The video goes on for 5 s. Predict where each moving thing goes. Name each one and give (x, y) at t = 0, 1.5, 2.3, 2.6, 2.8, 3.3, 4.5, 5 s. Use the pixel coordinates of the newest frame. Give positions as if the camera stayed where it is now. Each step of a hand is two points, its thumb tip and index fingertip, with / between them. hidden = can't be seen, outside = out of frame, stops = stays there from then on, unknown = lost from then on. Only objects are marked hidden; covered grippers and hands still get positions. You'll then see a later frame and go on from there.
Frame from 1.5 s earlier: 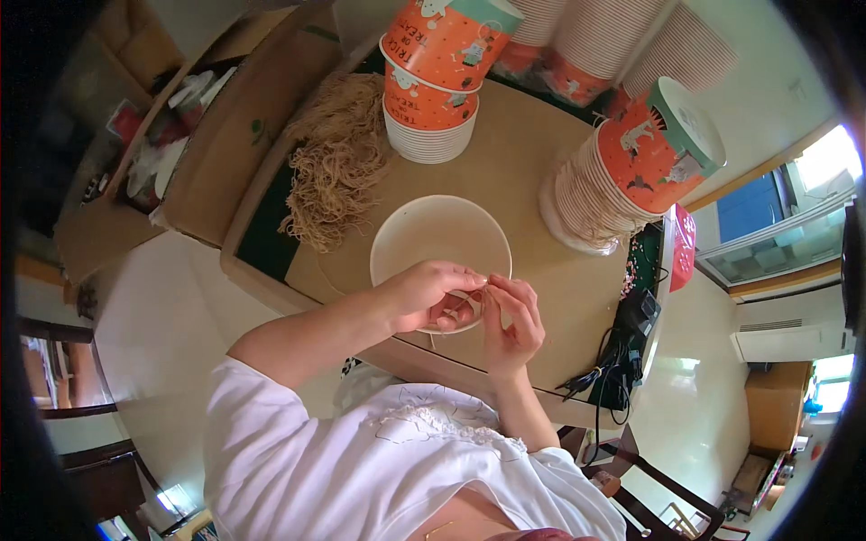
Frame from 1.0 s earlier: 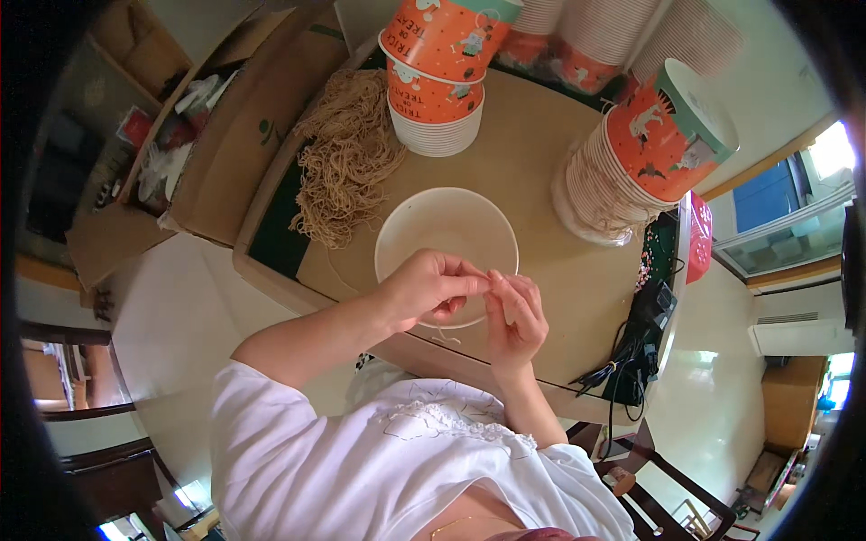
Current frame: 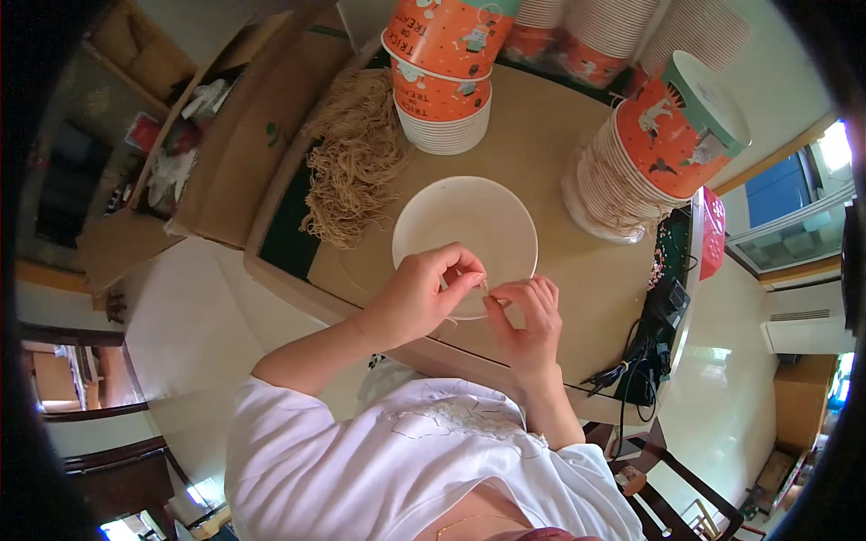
orange Halloween paper bucket: (465, 241) (468, 249) (467, 253) (464, 247) (481, 243) (512, 245) (515, 253) (481, 257)
piece of tan twine: (484, 288) (485, 289) (486, 313) (462, 298) (452, 281) (457, 302) (528, 261) (561, 303)
left hand: (478, 279)/(478, 277) (478, 286)/(475, 284) (471, 313)/(470, 304) (433, 291)/(433, 280) (414, 252)/(420, 247) (479, 245)/(483, 235) (474, 273)/(475, 271) (434, 255)/(440, 250)
right hand: (489, 300)/(498, 294) (492, 298)/(497, 298) (496, 315)/(506, 309) (488, 315)/(494, 313) (489, 317)/(493, 315) (468, 323)/(470, 310) (506, 304)/(507, 274) (597, 319)/(599, 311)

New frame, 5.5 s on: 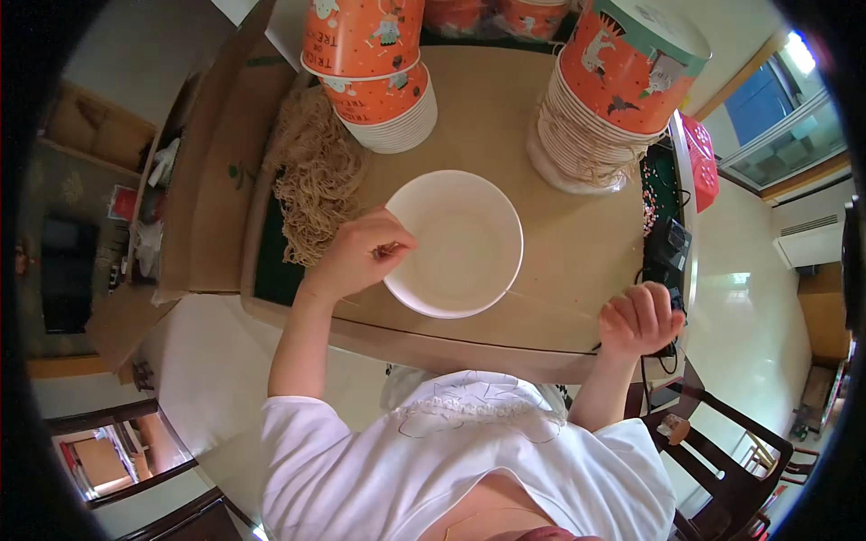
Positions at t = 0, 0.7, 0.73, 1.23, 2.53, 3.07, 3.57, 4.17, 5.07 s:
orange Halloween paper bucket: (452, 245) (433, 233) (433, 233) (433, 233) (437, 239) (432, 245) (421, 250) (415, 244) (425, 247)
piece of tan twine: (541, 299) (431, 265) (433, 265) (437, 263) (400, 259) (394, 265) (386, 275) (468, 257) (464, 248)
left hand: (405, 250)/(410, 246) (522, 266)/(509, 285) (524, 267)/(508, 285) (519, 263)/(509, 276) (460, 282)/(466, 247) (462, 286)/(470, 254) (473, 265)/(470, 263) (465, 253)/(459, 250) (443, 234)/(444, 241)
right hand: (693, 328)/(662, 344) (555, 288)/(560, 266) (552, 288)/(557, 268) (523, 276)/(527, 273) (490, 262)/(495, 257) (482, 268)/(487, 261) (489, 271)/(489, 260) (482, 258)/(484, 249) (484, 263)/(483, 260)

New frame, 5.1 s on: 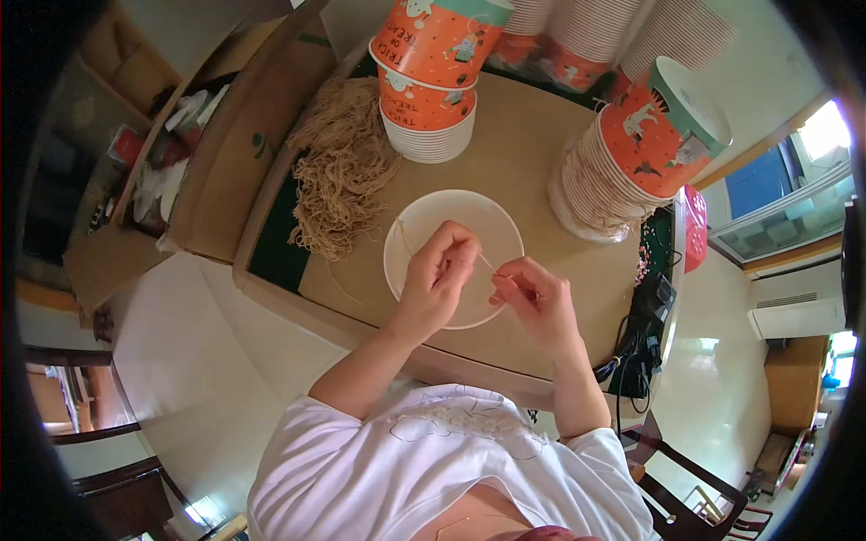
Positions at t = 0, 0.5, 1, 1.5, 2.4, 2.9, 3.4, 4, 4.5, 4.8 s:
piece of tan twine: (487, 265) (520, 297) (501, 278) (478, 262) (441, 236) (426, 242) (423, 241) (501, 280) (399, 257) (399, 257)
left hand: (474, 248)/(473, 255) (490, 330)/(497, 321) (484, 265)/(482, 260) (507, 302)/(506, 294) (508, 300)/(507, 294) (502, 298)/(497, 291) (489, 303)/(490, 297) (500, 276)/(498, 285) (487, 282)/(489, 284) (482, 285)/(483, 282)
right hand: (500, 283)/(499, 280) (534, 268)/(533, 267) (511, 271)/(509, 268) (517, 275)/(513, 269) (523, 276)/(523, 276) (517, 278)/(514, 274) (513, 284)/(513, 280) (511, 285)/(512, 276) (503, 289)/(501, 271) (494, 289)/(497, 281)

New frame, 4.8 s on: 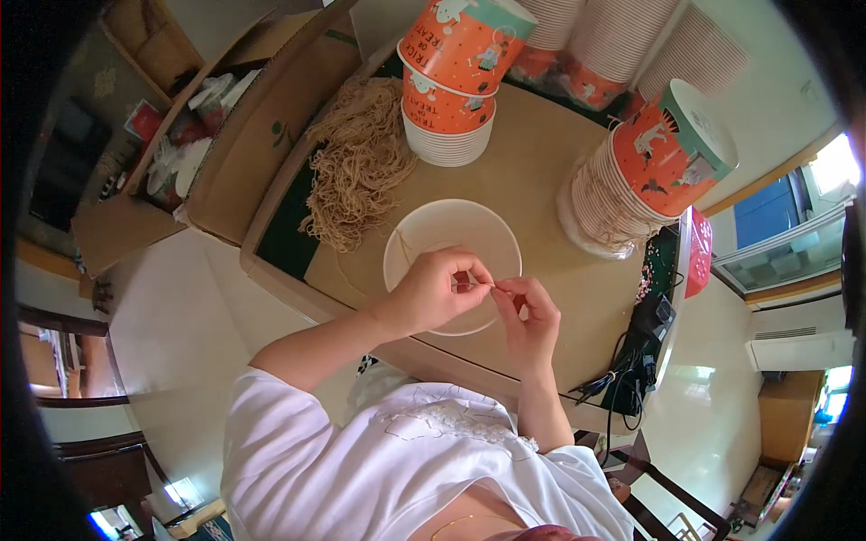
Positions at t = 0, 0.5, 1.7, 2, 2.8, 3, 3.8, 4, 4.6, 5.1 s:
piece of tan twine: (407, 253) (405, 251) (407, 258) (412, 256) (419, 253) (421, 253) (476, 280) (492, 288) stops
left hand: (486, 287)/(487, 284) (483, 285)/(487, 279) (477, 297)/(479, 291) (480, 298)/(481, 292) (487, 292)/(484, 288) (489, 296)/(487, 290) (483, 295)/(479, 289) (477, 287)/(477, 280) (479, 295)/(481, 287) (474, 289)/(469, 287)
right hand: (497, 293)/(500, 285) (493, 293)/(499, 288) (493, 304)/(494, 299) (501, 304)/(499, 296) (506, 294)/(513, 297) (510, 298)/(515, 300) (499, 299)/(502, 296) stops

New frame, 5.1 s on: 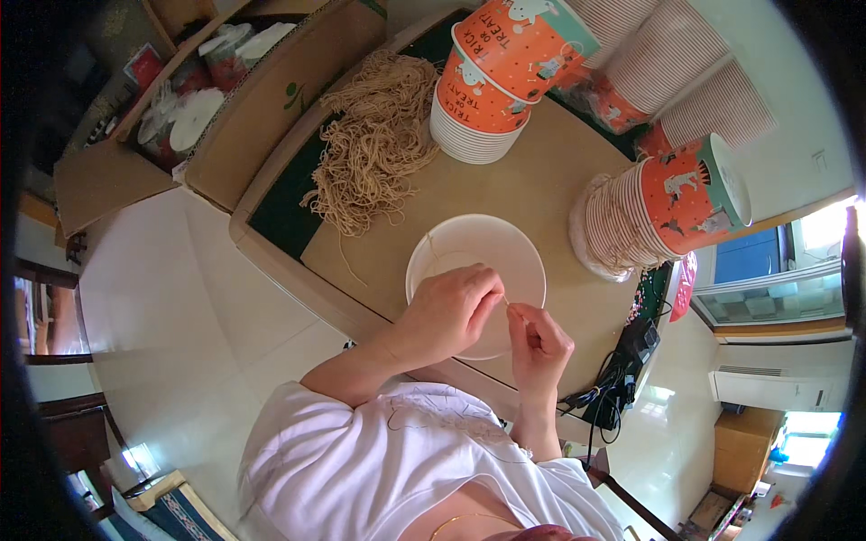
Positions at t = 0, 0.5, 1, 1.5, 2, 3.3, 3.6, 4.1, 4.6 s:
orange Halloween paper bucket: (476, 270) (479, 293) (481, 301) (488, 307) (502, 324) (493, 314) (489, 320) (770, 139) (700, 186)
piece of tan twine: (507, 303) (525, 305) (528, 320) (528, 328) (530, 307) (499, 251) hidden hidden hidden
left hand: (498, 298)/(493, 296) (504, 316)/(508, 305) (519, 324)/(519, 317) (505, 341)/(503, 340) (494, 308)/(494, 308) (458, 257)/(456, 267) (461, 269)/(453, 292) (744, 159)/(775, 96) (592, 89)/(616, 55)
right hand: (515, 312)/(515, 308) (533, 315)/(537, 306) (530, 324)/(536, 317) (557, 315)/(560, 314) (557, 317)/(562, 313) (541, 280)/(530, 277) (534, 301)/(524, 301) (782, 215)/(816, 187) (768, 253)/(788, 231)

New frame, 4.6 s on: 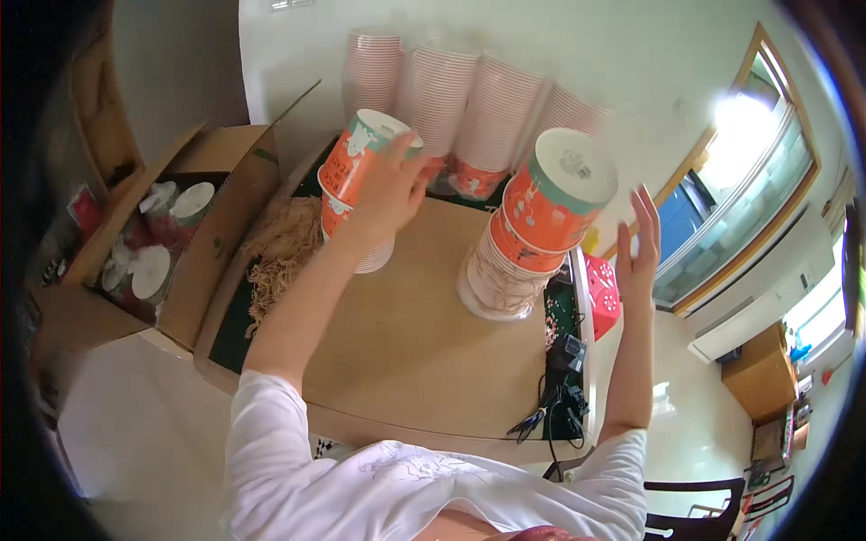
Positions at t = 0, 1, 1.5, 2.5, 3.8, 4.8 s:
orange Halloween paper bucket: (363, 158) (451, 346) (429, 340) stops
piece of tan twine: hidden hidden hidden (399, 413) (408, 418) (423, 423)
left hand: (423, 184)/(431, 150) (367, 344)/(369, 334) (308, 377)/(306, 375) (369, 403)/(370, 395) (411, 370)/(397, 373) (410, 385)/(405, 383)
right hand: (621, 224)/(630, 195) (492, 298)/(486, 279) (496, 303)/(494, 277) (430, 419)/(421, 419) (428, 379)/(428, 377) (422, 391)/(422, 387)

